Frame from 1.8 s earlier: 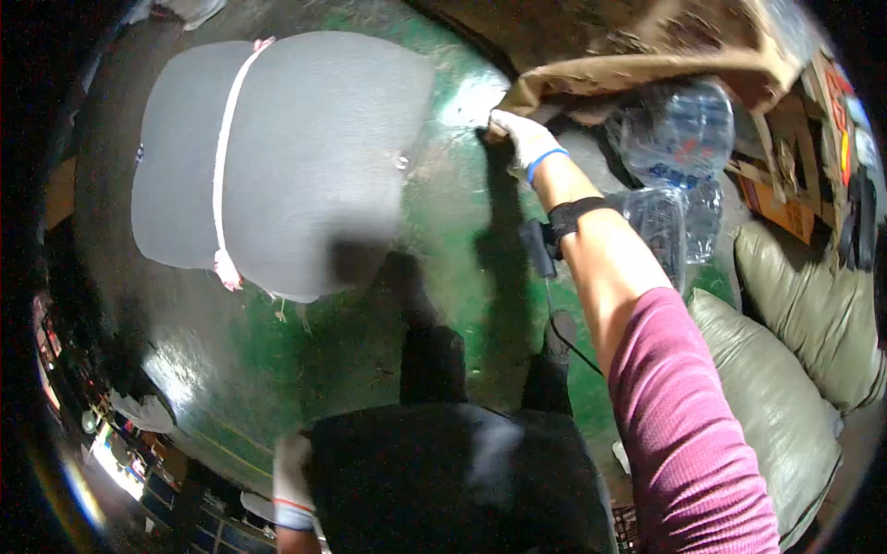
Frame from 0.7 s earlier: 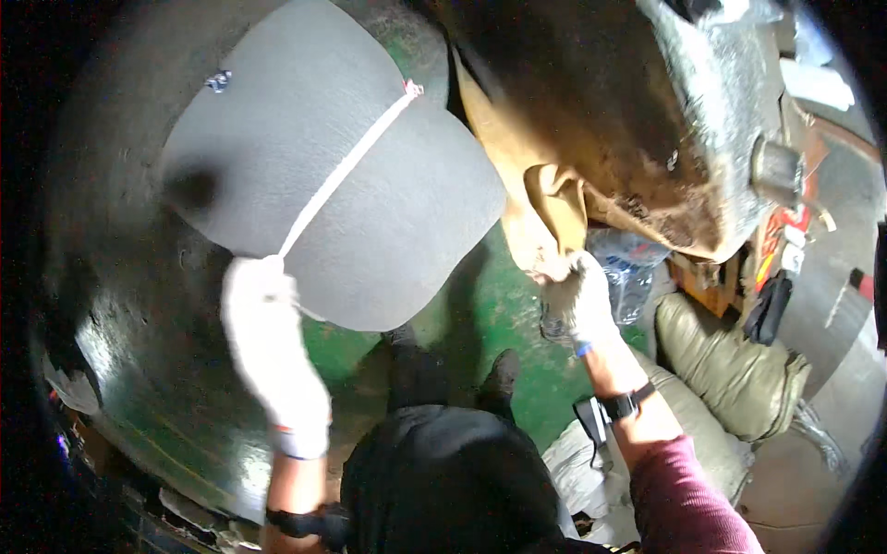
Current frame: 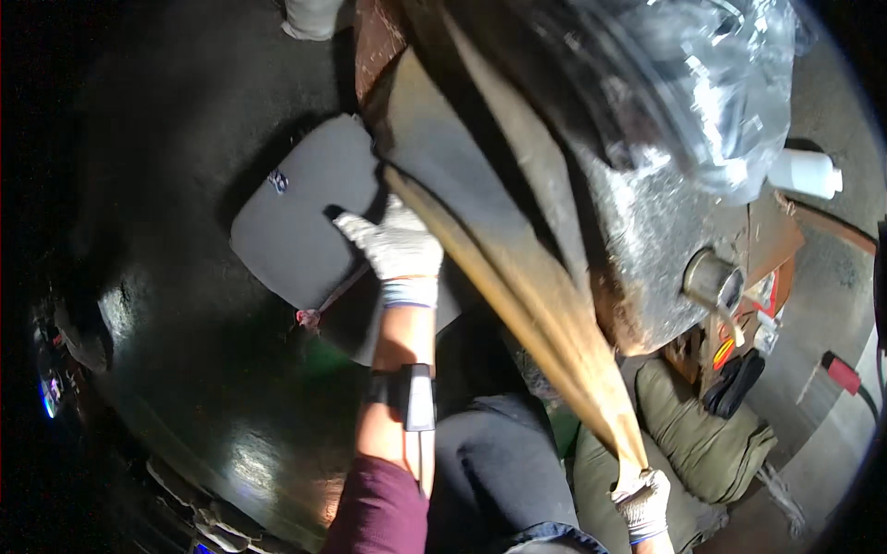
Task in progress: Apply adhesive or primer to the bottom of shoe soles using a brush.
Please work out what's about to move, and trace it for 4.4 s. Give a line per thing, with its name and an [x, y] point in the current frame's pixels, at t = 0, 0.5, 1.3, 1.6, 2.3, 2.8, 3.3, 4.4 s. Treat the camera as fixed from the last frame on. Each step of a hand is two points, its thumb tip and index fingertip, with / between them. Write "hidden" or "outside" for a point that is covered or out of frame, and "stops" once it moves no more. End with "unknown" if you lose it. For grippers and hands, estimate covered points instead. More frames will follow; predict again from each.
stained tan cloth: [506, 235] [433, 188] [449, 200] [439, 206] [438, 187] stops
clear printed plastic bag: [693, 90] [693, 90] [693, 90] [693, 90] [707, 48] [702, 57] [466, 183] [471, 196]
stack of black shoe soles: [693, 90] [693, 90] [693, 90] [693, 90] [690, 52] [686, 61] [462, 182] [469, 196]
left hand: [324, 218]/[391, 171] [198, 126]/[222, 92] [213, 15]/outside [224, 13]/outside outside outside [419, 125]/[484, 52] [342, 226]/[355, 226]
right hand: [653, 466]/[646, 475] [696, 435]/[687, 437] [534, 459]/[538, 451] [507, 463]/[503, 461] [781, 143]/[789, 185] [762, 131]/[755, 122] [539, 233]/[591, 233] [610, 211]/[616, 194]

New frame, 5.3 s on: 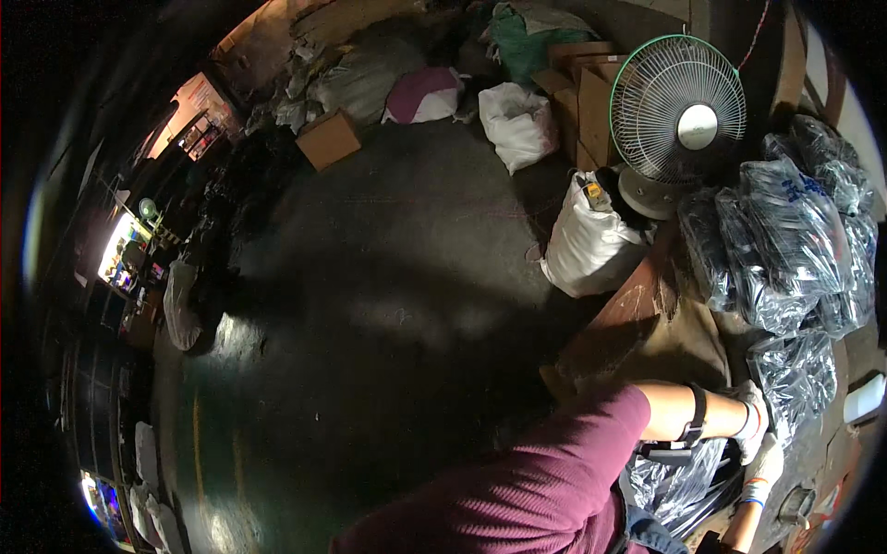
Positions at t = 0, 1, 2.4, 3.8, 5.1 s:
clear printed plastic bag: [682, 482] [676, 467] [712, 412] hidden hidden
stack of black shoe soles: [689, 488] [698, 465] [658, 443] [709, 439] [709, 439]
left hand: [740, 460]/[737, 442] [727, 357]/[730, 360] [718, 338]/[723, 359] [775, 355]/[785, 348] [771, 391]/[769, 386]
right hand: [759, 443]/[761, 447] [760, 490]/[766, 475] [750, 462]/[753, 454] unknown

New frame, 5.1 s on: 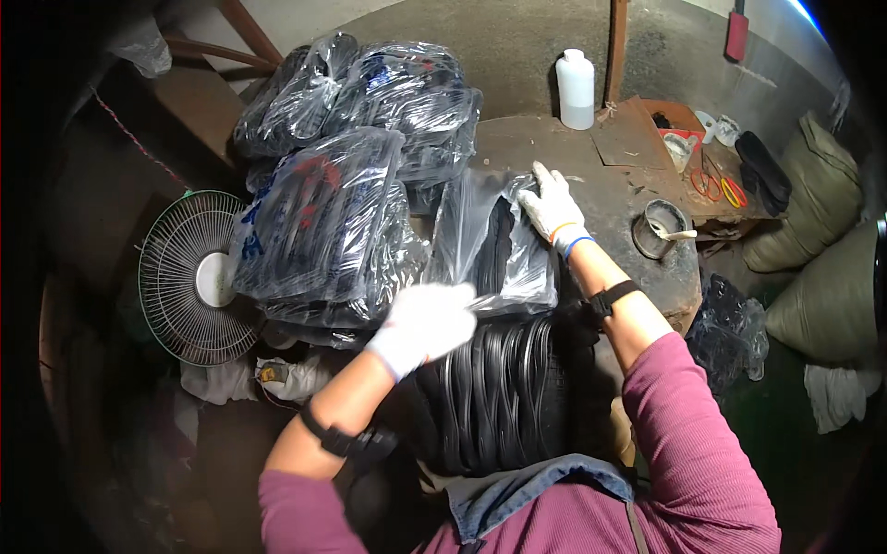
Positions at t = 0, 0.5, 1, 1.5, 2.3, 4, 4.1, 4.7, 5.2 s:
clear printed plastic bag: [496, 242] [492, 266] [498, 258] [491, 250] [496, 255] [494, 222] [476, 233] [524, 110] [834, 267]
stack of black shoe soles: [496, 247] [496, 247] [496, 247] [491, 245] [518, 320] [517, 288] [500, 292] [512, 262] [512, 262]
left hand: [463, 313]/[461, 305] [487, 209]/[474, 174] [496, 186]/[485, 164] [485, 162]/[491, 166] [425, 227]/[438, 234] [437, 180]/[457, 180] [451, 177]/[467, 180] [445, 34]/outside [384, 347]/[386, 330]
right hand: [518, 196]/[534, 165] [486, 209]/[491, 191] [504, 170]/[507, 170] [575, 188]/[569, 182] [591, 215]/[586, 206] [536, 192]/[538, 192] [546, 168]/[540, 169] [652, 76]/[636, 50] unknown

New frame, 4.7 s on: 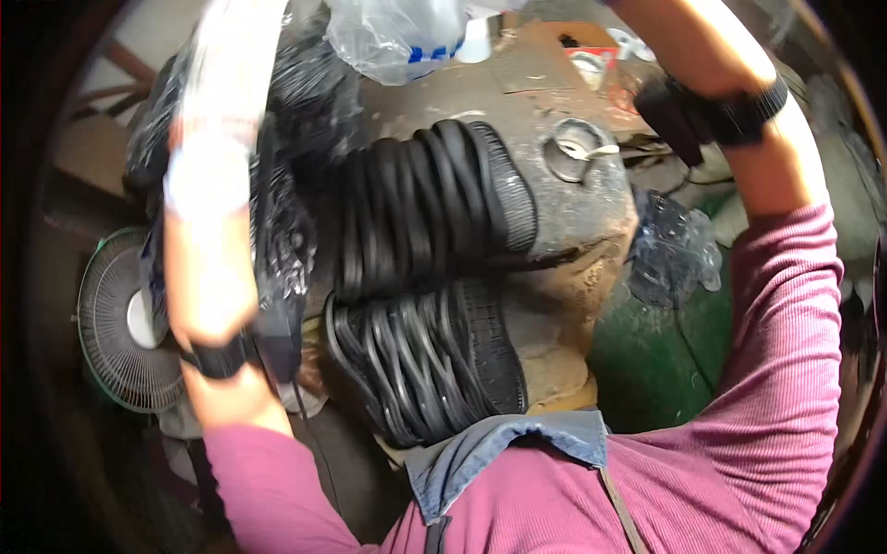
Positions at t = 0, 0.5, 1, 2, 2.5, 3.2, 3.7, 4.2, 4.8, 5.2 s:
stack of black shoe soles: [427, 360] [427, 360] [431, 366] [434, 386] [416, 398] [410, 180] [465, 178] [480, 203] [456, 320] [438, 343]
clear printed plastic bag: [402, 35] [802, 190] [688, 192] stops
stack of black shoe soles: [432, 205] [432, 205] [432, 205] [432, 205] [432, 205] [432, 205] [446, 254] hidden hidden hidden
left hand: outside [321, 318]/[321, 299] [359, 362]/[371, 352] [404, 379]/[407, 374] [388, 413]/[392, 404] [341, 184]/[334, 192] [340, 208]/[330, 186] [426, 230]/[416, 202] [361, 332]/[348, 312] [422, 370]/[353, 333]
right hand: outside [853, 175]/[859, 155] [522, 326]/[525, 294] [497, 337]/[487, 330] [494, 367]/[489, 362] [481, 143]/[500, 146] [485, 156]/[485, 161] [475, 183]/[486, 192] [553, 287]/[574, 237] [535, 283]/[547, 247]

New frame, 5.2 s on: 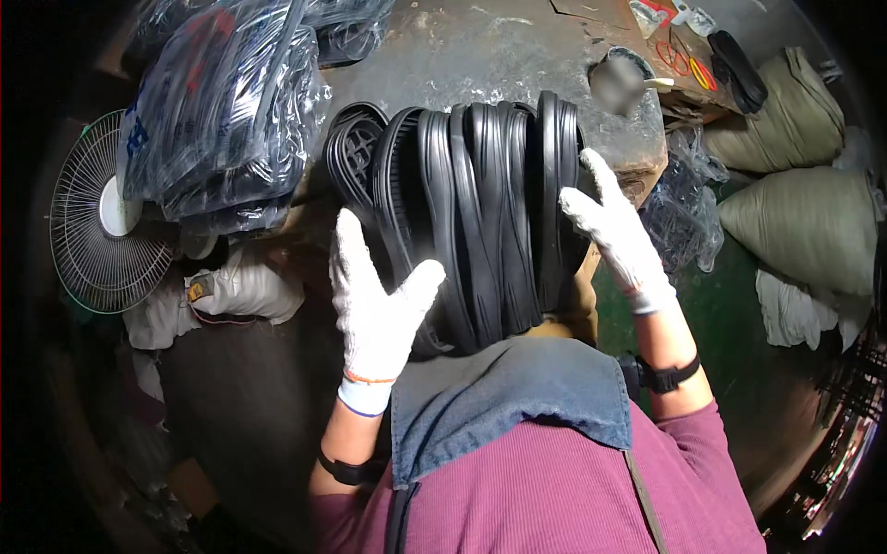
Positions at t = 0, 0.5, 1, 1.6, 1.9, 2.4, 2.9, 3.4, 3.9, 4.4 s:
stack of black shoe soles: [464, 222] [469, 229] [481, 236] [515, 65] outside [466, 31] outside [485, 10] outside outside
single black shoe sole: hidden hidden hidden hidden [542, 1] [532, 60] [536, 30] [529, 24] outside [414, 11]
left hand: [424, 269]/[348, 217] [447, 272]/[365, 216] [476, 293]/[381, 218] [384, 61]/[348, 35] [402, 13]/[409, 7] [418, 27]/[422, 33] [415, 15]/[438, 18] [449, 23]/[438, 28] [414, 10]/[423, 2] [416, 34]/[418, 8]
right hand: [566, 186]/[576, 158] [559, 214]/[562, 179] [556, 233]/[562, 205] [597, 49]/[580, 31] outside [522, 45]/[547, 45] [538, 10]/[551, 10] [518, 12]/[522, 13] outside [473, 5]/outside

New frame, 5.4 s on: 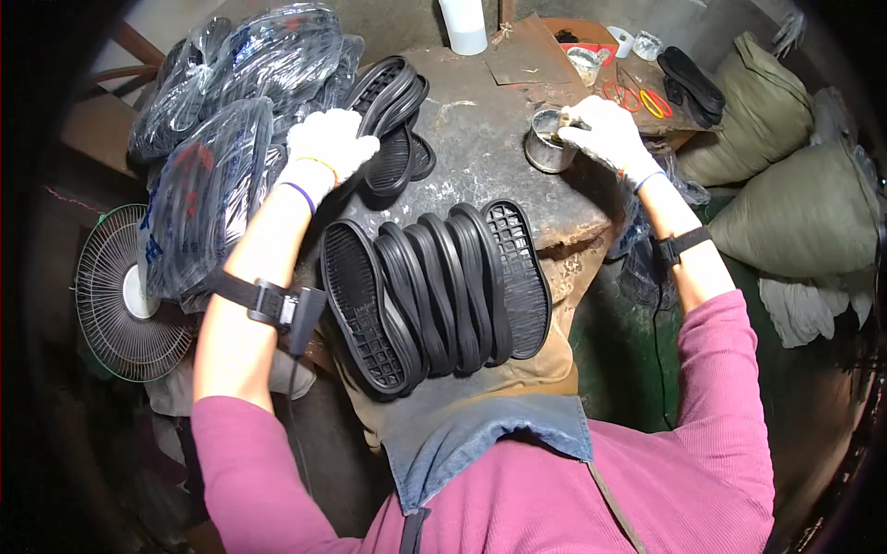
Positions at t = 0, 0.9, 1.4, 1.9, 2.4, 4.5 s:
single black shoe sole: [360, 122] [348, 128] [360, 117] [340, 127] [351, 141] [408, 215]
small pale-handled brush: [561, 134] [515, 114] [576, 120] [530, 108] [543, 119] [576, 86]
left hand: [358, 141]/[351, 125] [397, 136]/[380, 129] [361, 134]/[366, 119] [364, 144]/[346, 116] [342, 157]/[335, 111] [345, 241]/[431, 220]
right hand: [564, 130]/[568, 119] [511, 132]/[523, 121] [565, 132]/[555, 116] [530, 120]/[523, 108] [538, 129]/[544, 121] [577, 118]/[569, 99]

